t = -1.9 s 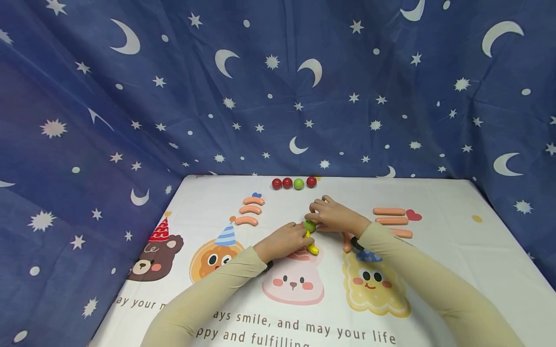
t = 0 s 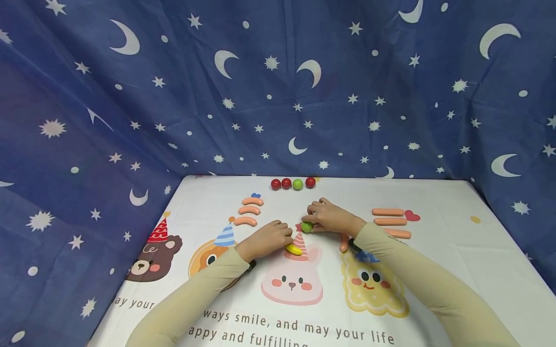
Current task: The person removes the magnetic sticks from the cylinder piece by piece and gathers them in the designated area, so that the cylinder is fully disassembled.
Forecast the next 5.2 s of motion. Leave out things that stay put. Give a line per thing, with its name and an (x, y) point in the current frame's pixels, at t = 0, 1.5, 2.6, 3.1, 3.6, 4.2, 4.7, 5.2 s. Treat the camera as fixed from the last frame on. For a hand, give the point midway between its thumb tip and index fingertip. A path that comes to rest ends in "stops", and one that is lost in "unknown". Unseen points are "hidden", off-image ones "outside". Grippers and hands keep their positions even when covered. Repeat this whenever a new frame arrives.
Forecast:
small yellow toy banana: (294, 250) (276, 252) (254, 239) (244, 233) stops
left hand: (287, 243) (282, 248) (249, 237) (239, 230) (235, 231) (234, 232) (267, 224) (303, 226)
right hand: (305, 227) (305, 227) (306, 227) (306, 227) (306, 227) (306, 227) (310, 222) (327, 223)

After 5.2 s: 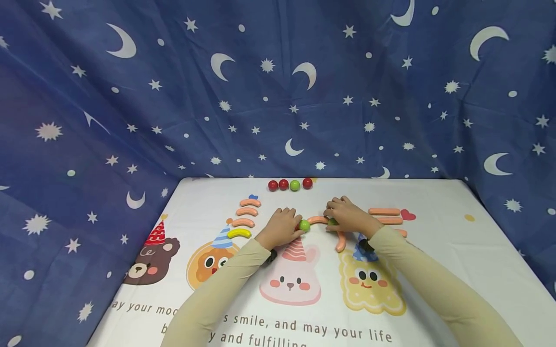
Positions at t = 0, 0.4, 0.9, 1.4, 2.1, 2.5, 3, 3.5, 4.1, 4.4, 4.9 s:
small green toy apple: (304, 226) (305, 228) (305, 231) (303, 237) (299, 215) (311, 201) (319, 190) stops
left hand: (301, 227) (304, 227) (305, 233) (302, 237) (299, 215) (310, 200) (318, 188) (318, 188) (320, 205) (321, 228) (310, 231)
right hand: (325, 224) (325, 225) (325, 225) (326, 226) (335, 224) (342, 224) (346, 224) (344, 224) (344, 228) (342, 232) (336, 232)

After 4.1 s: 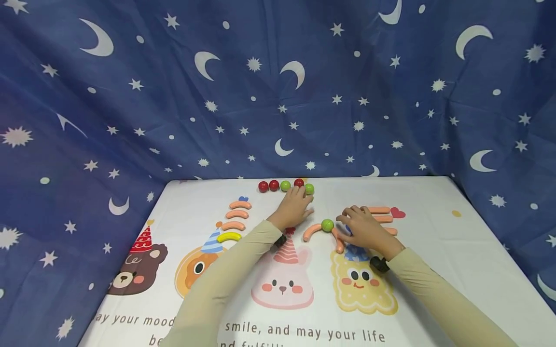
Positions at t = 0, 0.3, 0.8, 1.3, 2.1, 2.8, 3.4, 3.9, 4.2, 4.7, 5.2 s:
curved pink toy sausage: (311, 230) (313, 230) (308, 234) (308, 233) (307, 231) (309, 228) (310, 225) (302, 222) (287, 216) (250, 190) (236, 184)
left hand: (311, 205) (312, 229) (302, 232) (301, 233) (299, 232) (302, 228) (302, 225) (293, 220) (277, 213) (244, 189) (230, 183)
right hand: (336, 228) (334, 232) (327, 233) (319, 232) stops

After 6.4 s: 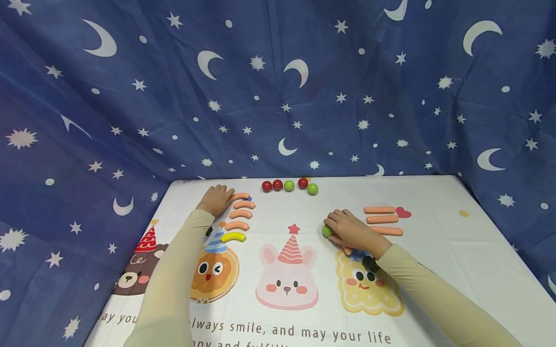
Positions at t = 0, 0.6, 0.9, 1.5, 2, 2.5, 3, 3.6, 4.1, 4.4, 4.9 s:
small green toy apple: (327, 231) (327, 231) (327, 231) (327, 232) (328, 237) (326, 240) (325, 247) (334, 255) (334, 255) (334, 255) (343, 246)
curved pink toy sausage: (347, 251) (347, 251) (347, 251) (342, 244) (339, 241) (338, 238) (336, 240) (338, 239) (338, 235) (338, 233) (333, 242)
left hand: (231, 198) (236, 197) (246, 193) (303, 222) (328, 236) (326, 238) (324, 248) (328, 245) (334, 245) (336, 243) (334, 240)
right hand: (325, 231) (325, 232) (327, 231) (339, 239) (337, 239) (341, 240) (339, 239) (340, 239) (340, 239) (344, 242) (344, 248)

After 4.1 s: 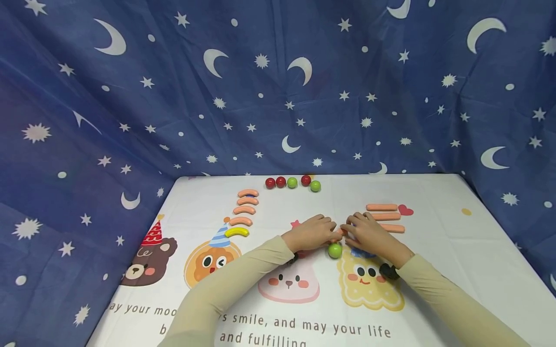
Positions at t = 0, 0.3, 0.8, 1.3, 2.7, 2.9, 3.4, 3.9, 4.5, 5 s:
small green toy apple: (335, 251) (335, 251) (345, 242) (338, 240) (339, 203) (336, 195) (329, 184) stops
curved pink toy sausage: (340, 231) (340, 229) (335, 238) (326, 239) (314, 246) (314, 247) (314, 246) (314, 246) (309, 246) (273, 253)
left hand: (335, 241) (338, 239) (336, 236) (320, 235) (307, 246) (306, 246) (306, 246) (306, 245) (305, 245) (267, 256)
right hand: (342, 235) (346, 239) (346, 244) (337, 241) (338, 205) (337, 196) (329, 184) (332, 183) (340, 181) (341, 193)

